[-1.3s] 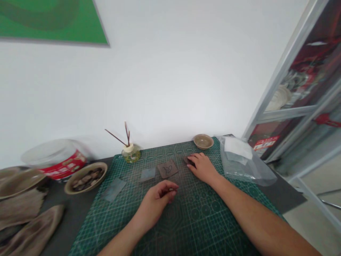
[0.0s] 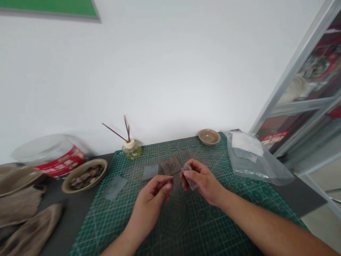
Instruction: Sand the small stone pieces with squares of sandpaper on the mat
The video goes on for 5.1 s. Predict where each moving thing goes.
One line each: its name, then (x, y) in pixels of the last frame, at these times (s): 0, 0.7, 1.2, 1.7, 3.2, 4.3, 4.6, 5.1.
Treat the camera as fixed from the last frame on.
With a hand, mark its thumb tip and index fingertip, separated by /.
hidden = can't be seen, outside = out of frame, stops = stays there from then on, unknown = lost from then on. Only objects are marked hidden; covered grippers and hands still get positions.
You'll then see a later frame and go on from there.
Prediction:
worn brown-grey sandpaper square: (190, 176) (175, 194) (171, 198) (172, 196) (171, 191) (170, 184) stops
small brown stone piece: (170, 182) (169, 188) (166, 191) (167, 189) (167, 189) (167, 187) stops
left hand: (172, 184)/(172, 181) (173, 191)/(174, 187) (173, 191)/(171, 190) (171, 190)/(170, 189) (172, 192)/(171, 189) (171, 189)/(168, 190) (171, 189)/(168, 191) (171, 188)/(169, 188)
right hand: (185, 173)/(185, 174) (178, 199)/(168, 187) (178, 198)/(168, 185) (180, 195)/(168, 183) (179, 194)/(166, 182) (178, 196)/(165, 184) (181, 194)/(167, 181) (180, 194)/(167, 179)

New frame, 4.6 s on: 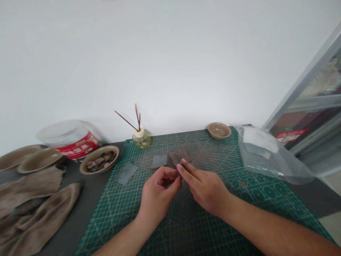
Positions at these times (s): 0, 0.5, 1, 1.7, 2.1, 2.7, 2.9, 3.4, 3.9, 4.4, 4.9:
worn brown-grey sandpaper square: (181, 173) (182, 174) (182, 174) (186, 171) (179, 176) (191, 167) (188, 169) (191, 172) (194, 173) (191, 172) (190, 172)
left hand: (181, 177)/(178, 179) (181, 176)/(179, 176) (181, 177)/(179, 178) (181, 178)/(179, 175) (180, 177)/(177, 177) (182, 176)/(180, 170) (183, 177)/(182, 172) (181, 174)/(180, 173) (186, 182)/(183, 176) (185, 179)/(188, 176) (185, 183)/(187, 179)
right hand: (190, 183)/(177, 169) (190, 183)/(178, 167) (190, 182)/(178, 165) (191, 179)/(180, 162) (190, 183)/(177, 167) (193, 170)/(186, 162) (191, 173)/(191, 172) (189, 179)/(191, 165) (188, 177)/(186, 174) (187, 176)/(185, 173) (187, 175)/(186, 177)

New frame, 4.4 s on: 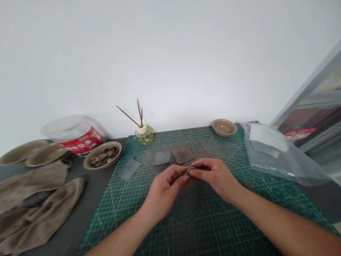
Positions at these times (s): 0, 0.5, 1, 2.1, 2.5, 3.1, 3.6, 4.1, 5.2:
worn brown-grey sandpaper square: (194, 170) (194, 170) (195, 169) (193, 170) (195, 163) (197, 172) (197, 174) (197, 175) (198, 177)
left hand: (188, 177)/(191, 174) (188, 181)/(190, 177) (188, 176)/(189, 172) (191, 181)/(190, 180) (190, 177)/(187, 174) (190, 180)/(186, 176) stops
right hand: (190, 174)/(188, 171) (190, 173)/(190, 175) (191, 171)/(188, 171) (190, 174)/(190, 174) (193, 165)/(192, 164) (190, 175)/(186, 171) (191, 178)/(184, 173) (192, 180)/(184, 174) (193, 180)/(187, 177)

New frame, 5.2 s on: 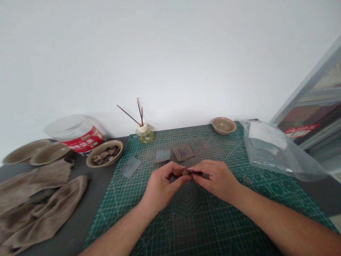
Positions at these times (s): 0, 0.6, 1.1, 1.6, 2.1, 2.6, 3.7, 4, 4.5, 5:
worn brown-grey sandpaper square: (198, 174) (199, 172) (200, 173) (199, 174) (200, 171) (197, 172) (199, 174) (200, 175) (199, 165) (199, 177)
right hand: (193, 176)/(187, 173) (192, 175)/(188, 174) (192, 177)/(189, 174) (193, 177)/(187, 173) (193, 173)/(188, 169) (192, 177)/(189, 173) (192, 178)/(189, 175) (192, 179)/(190, 176) (194, 172)/(191, 166) (191, 173)/(190, 169)

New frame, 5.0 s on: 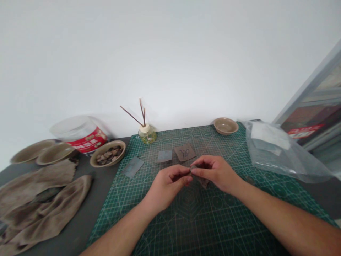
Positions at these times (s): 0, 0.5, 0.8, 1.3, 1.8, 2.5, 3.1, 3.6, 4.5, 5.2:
worn brown-grey sandpaper square: (201, 178) (201, 179) (201, 177) (213, 150) (197, 157) (206, 162) (199, 190) (194, 189) stops
small brown stone piece: (190, 173) (190, 173) (189, 170) (190, 156) hidden hidden (181, 163) (187, 173) (194, 181) (195, 180)
left hand: (192, 178)/(194, 176) (192, 177)/(194, 174) (189, 174)/(192, 176) (181, 173)/(191, 162) (186, 176)/(194, 164) (192, 170)/(197, 162) (183, 165)/(182, 159) (187, 177)/(187, 171) (194, 196)/(191, 181) (194, 199)/(192, 181)
right hand: (193, 173)/(192, 169) (193, 173)/(192, 169) (194, 170)/(194, 164) (213, 145)/(212, 143) (204, 155)/(203, 153) (211, 154)/(215, 153) (199, 178)/(192, 180) (190, 183)/(186, 172) (197, 187)/(195, 186) (197, 186)/(196, 185)

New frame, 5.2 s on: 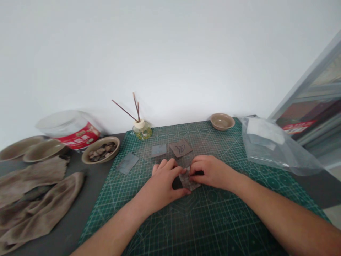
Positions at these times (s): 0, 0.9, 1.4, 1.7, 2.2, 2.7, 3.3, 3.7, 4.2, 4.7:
small brown stone piece: (191, 175) (188, 181) (189, 173) (187, 174) (187, 174) (189, 178) (191, 175) (189, 177) (183, 176) (176, 169)
left hand: (189, 193)/(188, 176) (190, 197)/(185, 176) (190, 198)/(186, 175) (190, 197)/(186, 175) (190, 197)/(186, 175) (190, 198)/(186, 174) (190, 197)/(186, 174) (190, 198)/(185, 176) (188, 186)/(182, 180) (178, 172)/(176, 170)
right hand: (192, 181)/(192, 180) (192, 187)/(193, 185) (191, 180)/(192, 180) (191, 180)/(192, 180) (191, 181)/(191, 180) (192, 183)/(193, 181) (194, 183)/(195, 181) (190, 185)/(191, 183) (188, 180)/(188, 174) (190, 189)/(185, 169)

